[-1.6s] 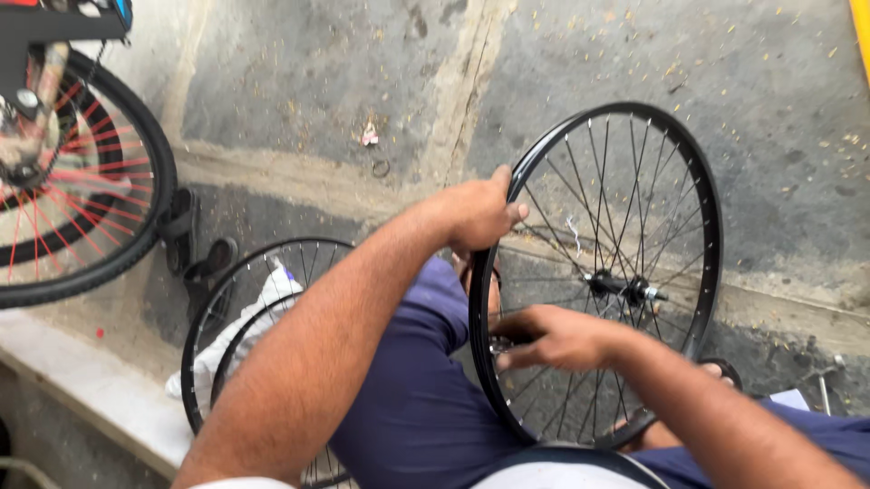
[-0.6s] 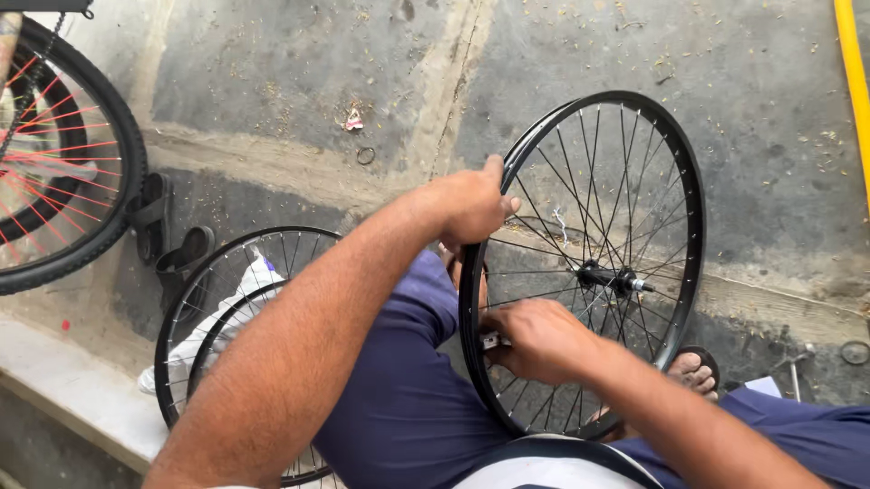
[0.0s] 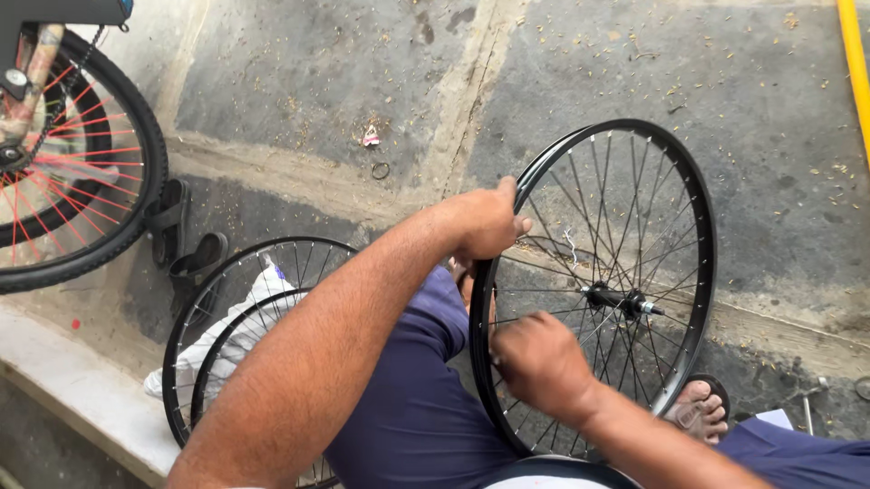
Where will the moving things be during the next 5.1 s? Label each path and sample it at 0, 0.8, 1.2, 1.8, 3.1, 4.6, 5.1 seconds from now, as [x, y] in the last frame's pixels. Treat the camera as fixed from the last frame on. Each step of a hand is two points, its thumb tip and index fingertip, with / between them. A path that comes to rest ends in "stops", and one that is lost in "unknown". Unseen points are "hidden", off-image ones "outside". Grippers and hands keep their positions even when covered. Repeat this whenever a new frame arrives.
small round metal spoke wrench: [495, 359] [500, 347] [518, 344] [496, 346] hidden [501, 332] [504, 338]
left hand: [525, 221]/[499, 202] [526, 218]/[499, 202] [515, 220]/[489, 211] [518, 218]/[491, 210] [552, 192]/[529, 180] [537, 215]/[501, 232] [541, 215]/[500, 241]
right hand: [503, 365]/[496, 343] [504, 370]/[499, 336] [520, 366]/[522, 341] [494, 356]/[481, 330] [512, 378]/[508, 347] [499, 356]/[500, 327] [505, 358]/[499, 326]

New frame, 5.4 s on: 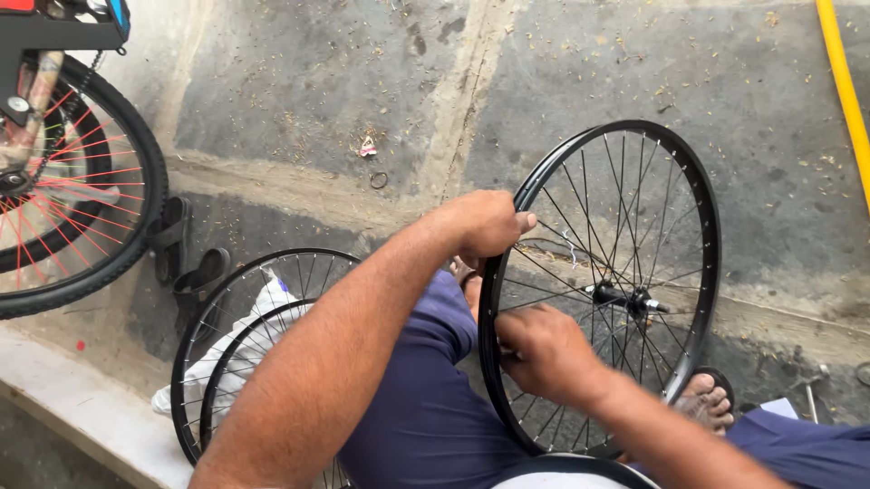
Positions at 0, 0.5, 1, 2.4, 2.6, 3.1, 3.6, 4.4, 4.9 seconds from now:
left hand: [536, 217]/[497, 243] [538, 220]/[496, 246] [536, 214]/[499, 232] [523, 225]/[493, 246] [524, 225]/[490, 241] [523, 228]/[489, 244] [524, 226]/[491, 247] [523, 222]/[489, 228] [522, 215]/[488, 218]
right hand: [503, 354]/[505, 337] [504, 362]/[491, 329] [502, 355]/[503, 337] [499, 375]/[500, 352] [502, 373]/[499, 338] [498, 377]/[492, 345] [512, 361]/[502, 351] [506, 365]/[492, 335] [496, 364]/[500, 338]

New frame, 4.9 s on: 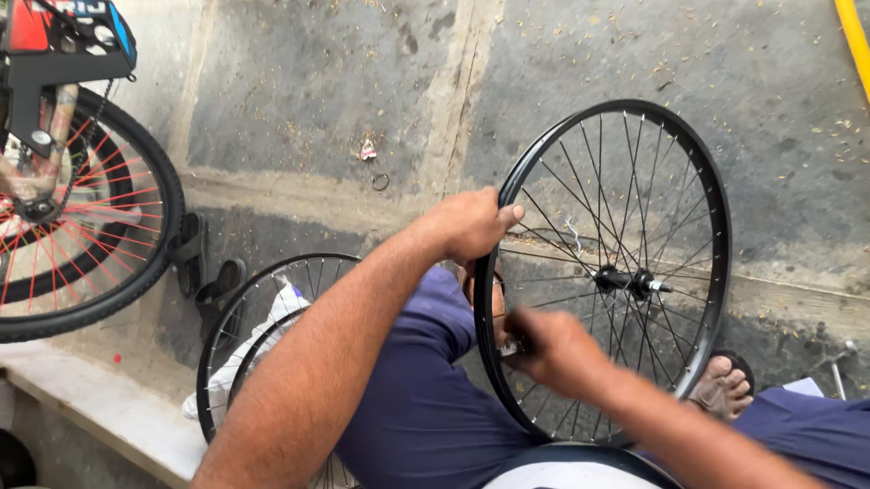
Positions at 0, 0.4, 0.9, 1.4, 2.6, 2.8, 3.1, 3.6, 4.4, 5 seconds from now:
small round metal spoke wrench: [510, 346] [504, 344] [522, 327] [497, 339] [512, 336] hidden hidden hidden [521, 349] [516, 344]
left hand: [521, 207]/[489, 211] [519, 209]/[488, 215] [509, 213]/[480, 229] [512, 211]/[482, 228] [545, 180]/[511, 202] [539, 184]/[507, 203] [545, 180]/[512, 200] [549, 185]/[514, 209] [552, 185]/[519, 203] [548, 189]/[512, 216]
right hand: [504, 358]/[507, 332] [508, 362]/[489, 327] [520, 333]/[519, 326] [503, 343]/[493, 331] [526, 356]/[505, 327] [515, 348]/[513, 328] [521, 344]/[507, 315] [511, 359]/[510, 336] [521, 367]/[512, 343] [520, 364]/[510, 331]

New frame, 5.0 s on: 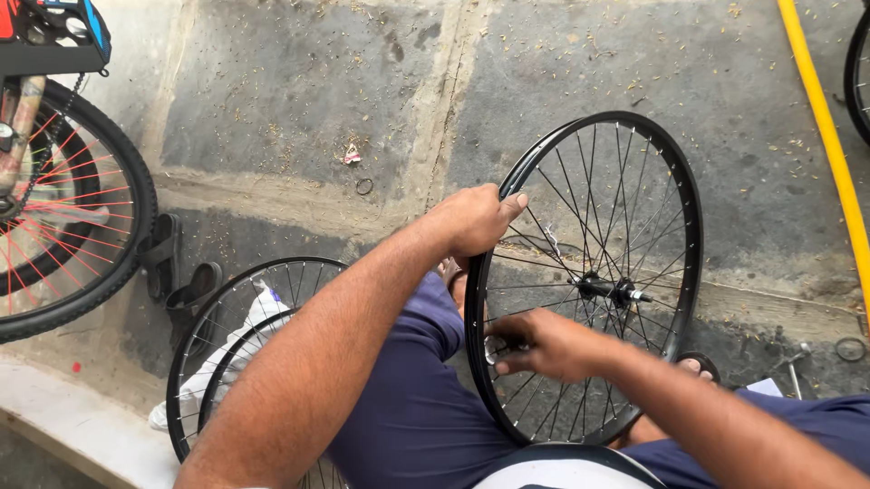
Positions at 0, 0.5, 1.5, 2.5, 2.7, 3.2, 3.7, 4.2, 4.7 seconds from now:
small round metal spoke wrench: [495, 348] [493, 336] [488, 323] [490, 329] [488, 330] [492, 347] [486, 326] stops
left hand: [527, 196]/[492, 222] [519, 188]/[495, 181] [509, 216]/[478, 226] [511, 202]/[481, 231] [510, 203]/[480, 235] [523, 192]/[502, 169] [500, 209]/[475, 230] [503, 202]/[481, 228] [505, 192]/[485, 225]
right hand: [499, 367]/[489, 335] [497, 344]/[493, 333] [497, 330]/[492, 313] [485, 344]/[476, 314] [489, 340]/[485, 312] [496, 369]/[494, 346] [493, 335]/[490, 318] [498, 330]/[486, 320] [493, 342]/[480, 315]

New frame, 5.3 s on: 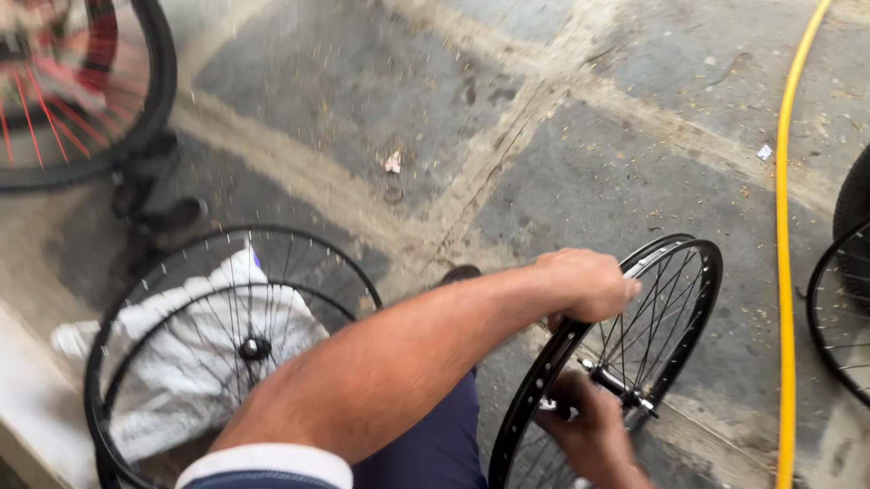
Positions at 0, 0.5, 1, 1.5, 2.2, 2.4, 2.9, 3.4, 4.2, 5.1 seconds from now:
black spoked bicycle wheel without tire: [612, 380] [604, 385] [610, 391] [603, 389] [603, 387] [601, 386] [589, 378] stops
small round metal spoke wrench: [549, 405] [548, 416] [517, 400] [492, 411] [492, 396] [491, 392] [522, 374] [461, 373] [475, 375] [478, 377]
left hand: [639, 285]/[597, 302] [621, 285]/[575, 310] [603, 286]/[556, 301] [578, 285]/[542, 281] [561, 282]/[522, 284] [560, 282]/[515, 284] [530, 271]/[495, 281] [526, 264]/[496, 281] [527, 262]/[498, 282] [540, 265]/[507, 273]
right hand: [536, 417]/[542, 391] [528, 415]/[537, 391] [516, 422]/[511, 382] [494, 412]/[496, 381] [483, 402]/[492, 391] [493, 412]/[495, 387] [519, 393]/[520, 375] [472, 380]/[463, 357] [479, 372]/[468, 362] [479, 399]/[469, 363]

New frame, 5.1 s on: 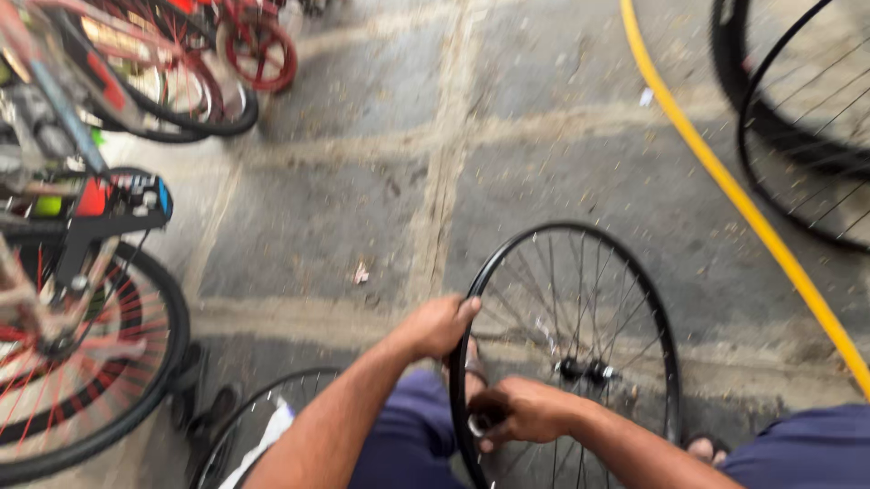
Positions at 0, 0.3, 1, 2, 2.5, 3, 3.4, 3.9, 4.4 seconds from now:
black spoked bicycle wheel without tire: [580, 369] [581, 365] [582, 347] [618, 376] [566, 386] [529, 360] [532, 361] [539, 362] [550, 365]
small round metal spoke wrench: [478, 424] [497, 409] [781, 298] [641, 290] [538, 311] [469, 378] [448, 392] [455, 398] hidden
left hand: [481, 299]/[466, 318] [500, 302]/[474, 301] [509, 312]/[524, 239] [578, 439]/[557, 358] [534, 306]/[504, 268] [456, 293]/[439, 264] [457, 295]/[442, 270] [461, 286]/[445, 267] [468, 296]/[450, 276]
right hand: [486, 444]/[467, 415] [502, 426]/[495, 392] [751, 322]/[809, 312] [631, 319]/[648, 296] [537, 330]/[543, 310] [474, 402]/[475, 378] [453, 393]/[442, 384] [464, 414]/[461, 396] [454, 415]/[456, 391]

